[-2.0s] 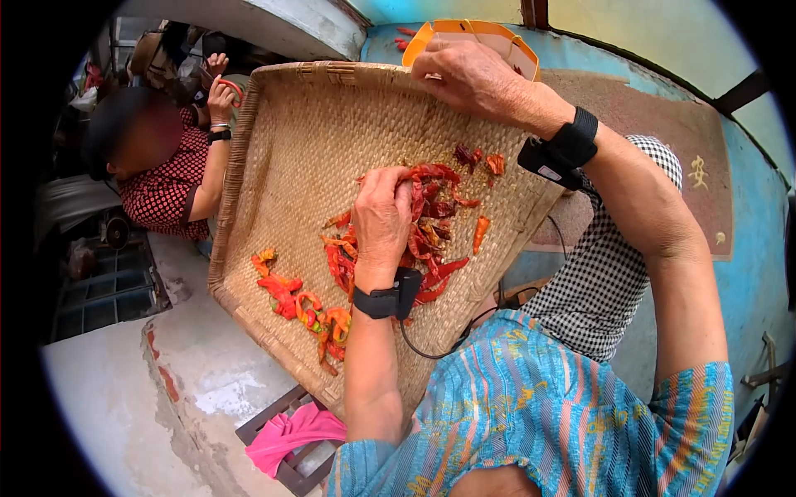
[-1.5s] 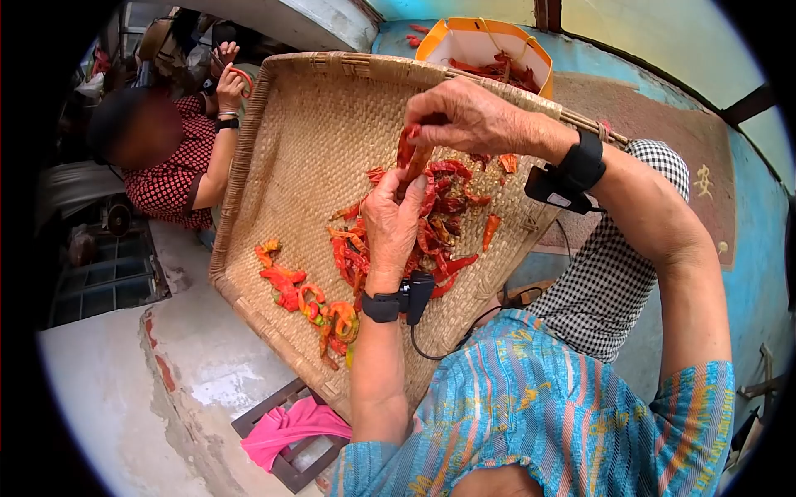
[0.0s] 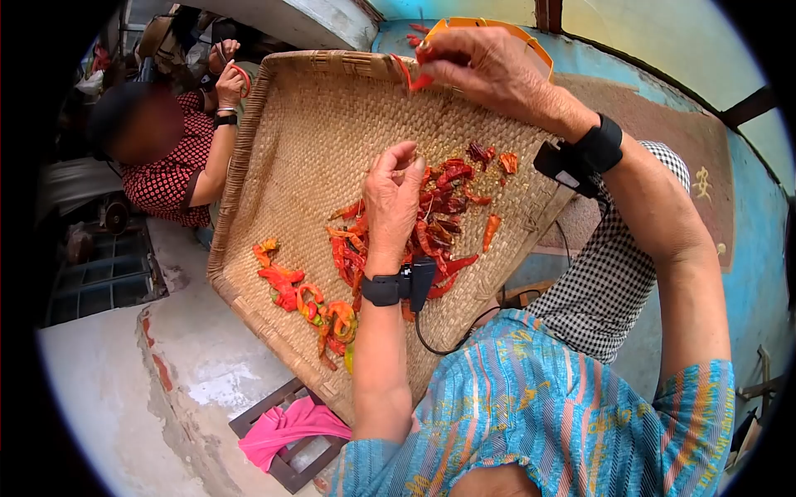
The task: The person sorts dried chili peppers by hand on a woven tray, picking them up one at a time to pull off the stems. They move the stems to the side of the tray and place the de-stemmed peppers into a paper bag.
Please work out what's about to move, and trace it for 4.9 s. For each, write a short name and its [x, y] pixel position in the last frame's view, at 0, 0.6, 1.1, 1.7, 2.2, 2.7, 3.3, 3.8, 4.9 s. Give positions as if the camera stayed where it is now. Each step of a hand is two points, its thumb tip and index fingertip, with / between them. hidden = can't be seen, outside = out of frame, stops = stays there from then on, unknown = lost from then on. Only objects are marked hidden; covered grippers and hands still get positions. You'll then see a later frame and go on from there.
small red dried chili: hidden [418, 141] [479, 18] hidden hidden hidden hidden hidden hidden
red chili with green stem: hidden hidden hidden hidden hidden [428, 181] [427, 166] [479, 27] hidden
left hand: [419, 155]/[409, 139] [421, 151]/[406, 132] [436, 176]/[430, 160] [412, 162]/[408, 164] [434, 174]/[425, 160] [427, 184]/[420, 177] [417, 174]/[410, 159] [441, 206]/[437, 190] [387, 173]/[381, 155]
right hand: [424, 70]/[424, 58] [417, 160]/[419, 144] [464, 20]/[466, 10] [419, 164]/[420, 150] [431, 61]/[432, 46] [448, 159]/[452, 149] [429, 179]/[427, 167] [471, 28]/[475, 20] [419, 117]/[426, 111]

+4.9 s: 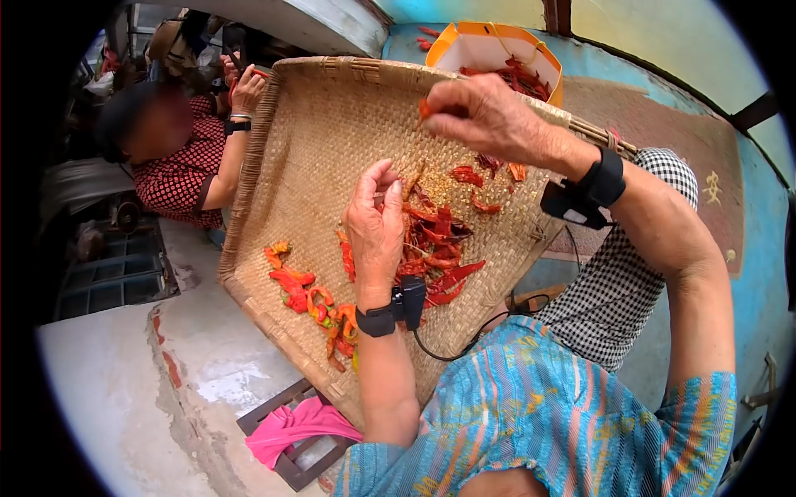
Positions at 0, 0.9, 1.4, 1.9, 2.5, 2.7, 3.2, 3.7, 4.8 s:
yellow-brown dried chili: [414, 178] [419, 157] [471, 9] hidden hidden hidden hidden hidden hidden
red dried chili: hidden hidden hidden hidden hidden hidden [390, 185] [443, 55] hidden
left hand: [396, 180]/[390, 162] [418, 176]/[414, 171] [414, 179]/[411, 162] [394, 176]/[390, 175] [392, 196]/[383, 177] [397, 208]/[391, 191] [398, 180]/[392, 174] [372, 187]/[372, 179] [396, 196]/[394, 186]
right hand: [426, 125]/[434, 119] [423, 174]/[421, 162] [486, 3]/outside [439, 159]/[426, 140] [454, 58]/[457, 53] [472, 54]/[467, 39] [437, 162]/[437, 151] [446, 52]/[447, 43] [447, 100]/[457, 100]

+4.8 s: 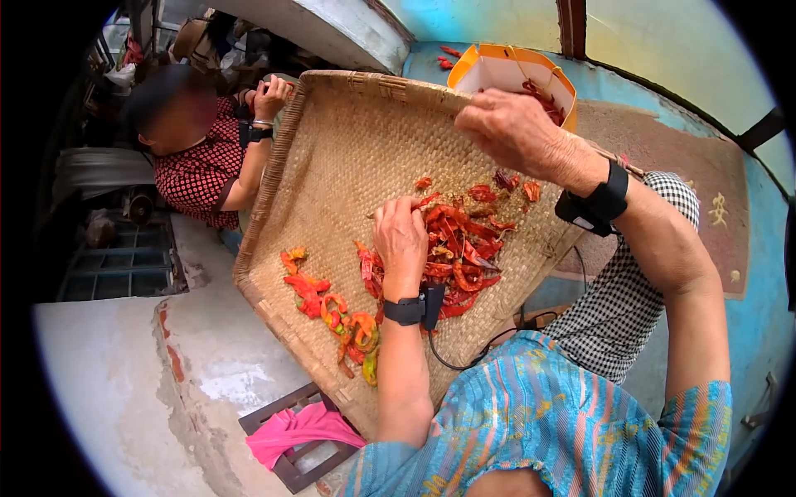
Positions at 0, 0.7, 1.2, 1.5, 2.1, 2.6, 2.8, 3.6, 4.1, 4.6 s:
orange-red chili with pale stem: hidden hidden [444, 205] [455, 107] hidden hidden hidden hidden hidden hidden
brownish dried chili: hidden hidden hidden hidden [450, 193] [443, 191] [444, 163] hidden hidden hidden
left hand: [416, 210]/[415, 200] [435, 213]/[431, 197] [440, 209]/[437, 194] [459, 220]/[443, 191] [442, 212]/[436, 193] [457, 213]/[444, 200] [455, 216]/[447, 199] [438, 201]/[432, 192] [459, 231]/[443, 210] [445, 216]/[424, 190]
right hand: [471, 122]/[480, 123] [477, 64]/[474, 57] [456, 207]/[458, 195] [474, 108]/[473, 98] [477, 157]/[468, 150] [450, 201]/[448, 191] [448, 175]/[449, 164] [459, 204]/[471, 196] [471, 114]/[467, 107] [443, 215]/[445, 209]

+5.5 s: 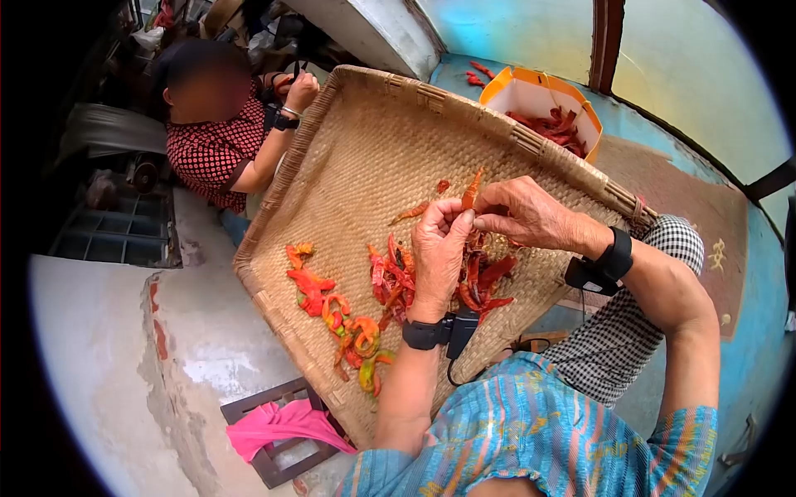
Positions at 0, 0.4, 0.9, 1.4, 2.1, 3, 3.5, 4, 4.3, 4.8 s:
orange dried chili: [471, 191] [550, 85] hidden hidden hidden hidden hidden hidden hidden hidden
left hand: [468, 206]/[469, 200] [467, 225]/[465, 214] [465, 211]/[458, 203] [452, 205]/[450, 198] [413, 213]/[410, 204] [475, 233]/[473, 222] [478, 215]/[471, 206] [477, 230]/[474, 228] [480, 221]/[478, 217] [509, 237]/[513, 228]
right hand: [477, 221]/[479, 209] [550, 92]/[549, 82] [475, 218]/[472, 200] [501, 149]/[494, 111] [520, 121]/[515, 104] [525, 109]/[527, 100] [474, 208]/[491, 200] [507, 173]/[506, 165] [495, 221]/[498, 211] [526, 129]/[524, 115]

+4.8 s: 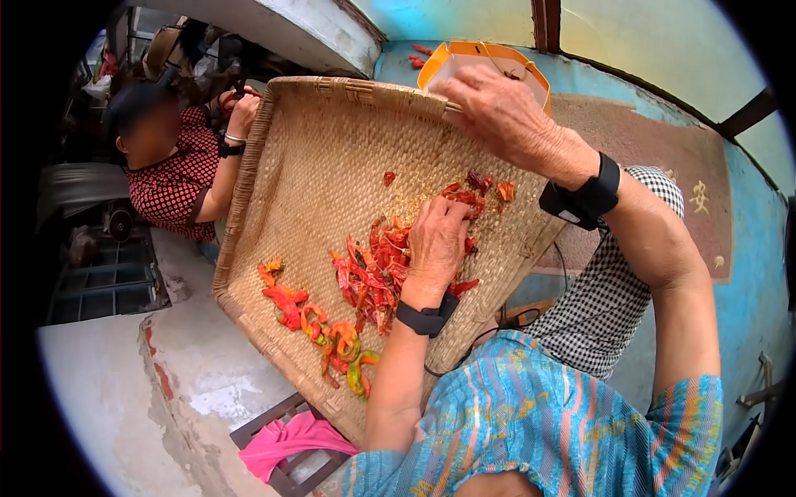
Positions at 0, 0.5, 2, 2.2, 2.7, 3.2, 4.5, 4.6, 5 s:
dark maroon dried chili: hidden hidden [442, 231] [408, 209] [425, 118] hidden hidden hidden hidden
red dried chili: hidden hidden hidden hidden hidden hidden [408, 145] [436, 74] hidden
left hand: [462, 217]/[465, 207] [448, 228]/[441, 222] [441, 233]/[440, 217] [418, 206]/[414, 203] [418, 261]/[397, 234] [420, 268]/[415, 243] [373, 246]/[372, 234] [381, 236]/[379, 220] [422, 220]/[419, 215]
right hand: [452, 103]/[447, 88] [462, 211]/[455, 202] [451, 88]/[448, 74] [431, 225]/[419, 202] [424, 127]/[433, 114] [445, 144]/[443, 135] [403, 150]/[404, 142] [436, 84]/[433, 65] [430, 214]/[434, 200]

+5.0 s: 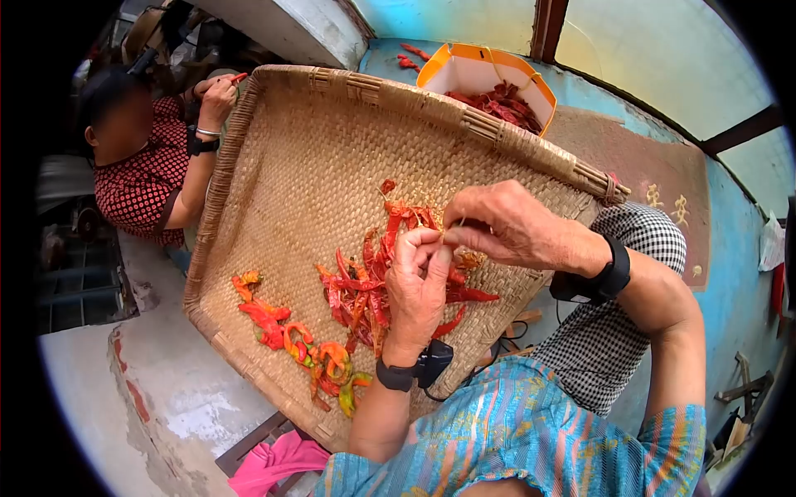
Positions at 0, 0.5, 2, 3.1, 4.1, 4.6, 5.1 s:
bright red dried chili: hidden hidden hidden hidden [425, 237] [415, 245] [430, 195]
left hand: [437, 242]/[431, 234] [395, 232]/[390, 223] [426, 245]/[416, 231] [446, 205]/[446, 191] [422, 246]/[414, 229] [420, 244]/[413, 236] [431, 243]/[411, 225]
right hand: [452, 238]/[456, 222] [483, 142]/[473, 123] [467, 110]/[467, 99] [472, 159]/[467, 142] [472, 168]/[470, 159] [443, 248]/[443, 238] [443, 204]/[447, 189]

